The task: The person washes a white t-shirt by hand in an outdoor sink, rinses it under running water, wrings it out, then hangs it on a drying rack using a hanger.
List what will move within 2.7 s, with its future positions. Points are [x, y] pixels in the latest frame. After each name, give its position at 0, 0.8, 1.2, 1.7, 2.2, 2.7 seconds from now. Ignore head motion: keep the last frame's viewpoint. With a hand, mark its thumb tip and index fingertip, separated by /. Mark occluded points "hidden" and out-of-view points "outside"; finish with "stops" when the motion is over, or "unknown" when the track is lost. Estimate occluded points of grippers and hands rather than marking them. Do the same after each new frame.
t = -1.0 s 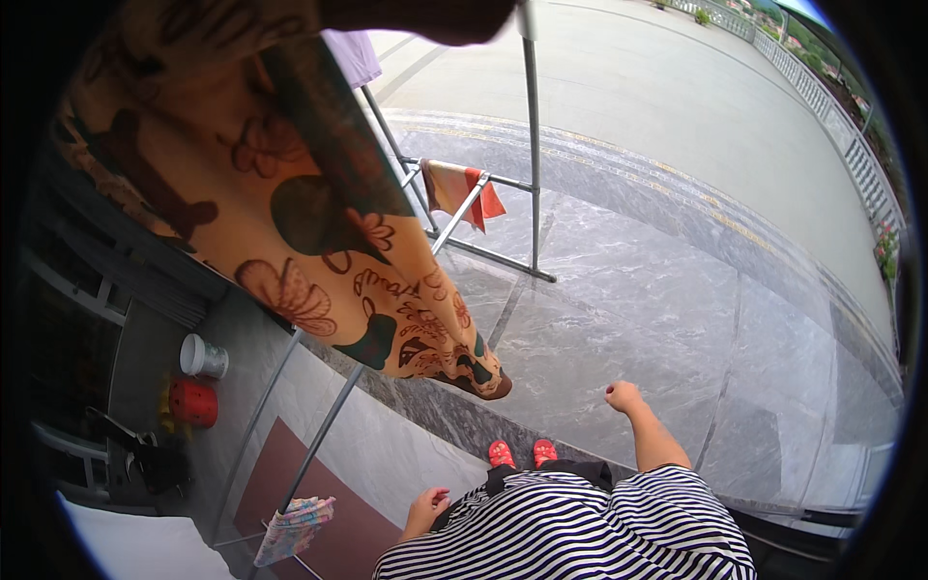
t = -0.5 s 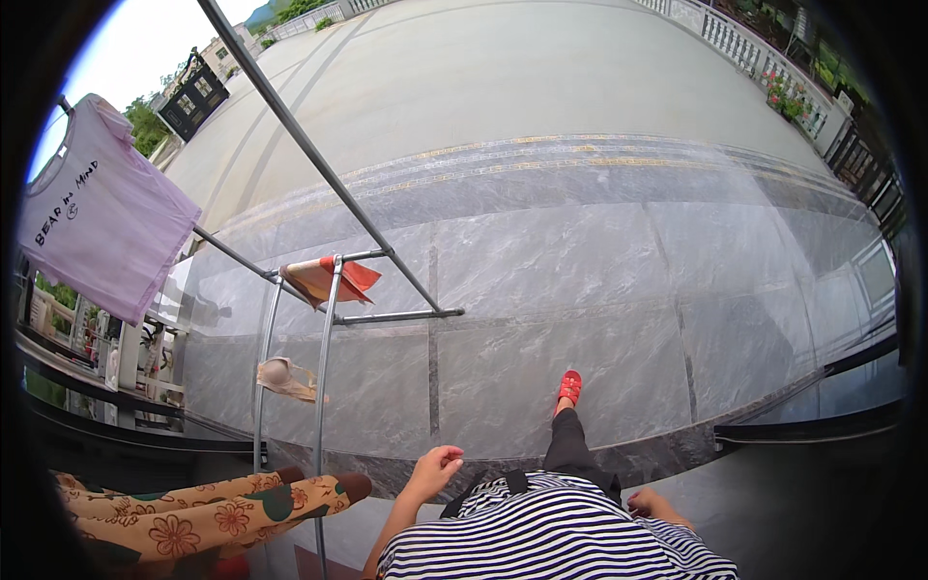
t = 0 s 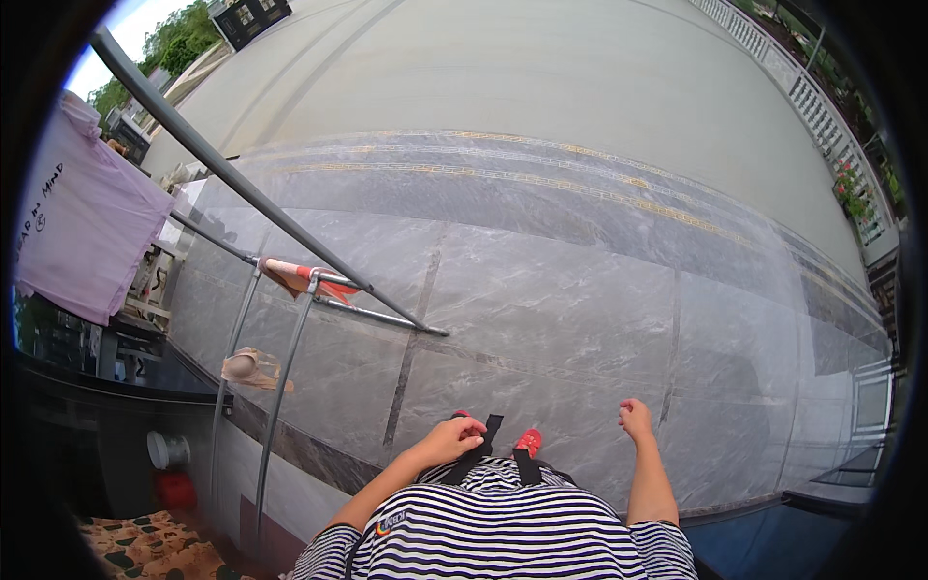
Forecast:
left hand: [481, 441]/[483, 431] [443, 165]/[444, 168] [409, 113]/[406, 117] [292, 121]/[292, 126] [240, 123]/[240, 127] [188, 162]/[189, 165]
right hand: [625, 412]/[623, 406] [544, 207]/[543, 209] [501, 101]/[499, 102] [377, 116]/[376, 121] [323, 104]/[324, 107] [234, 145]/[235, 147]

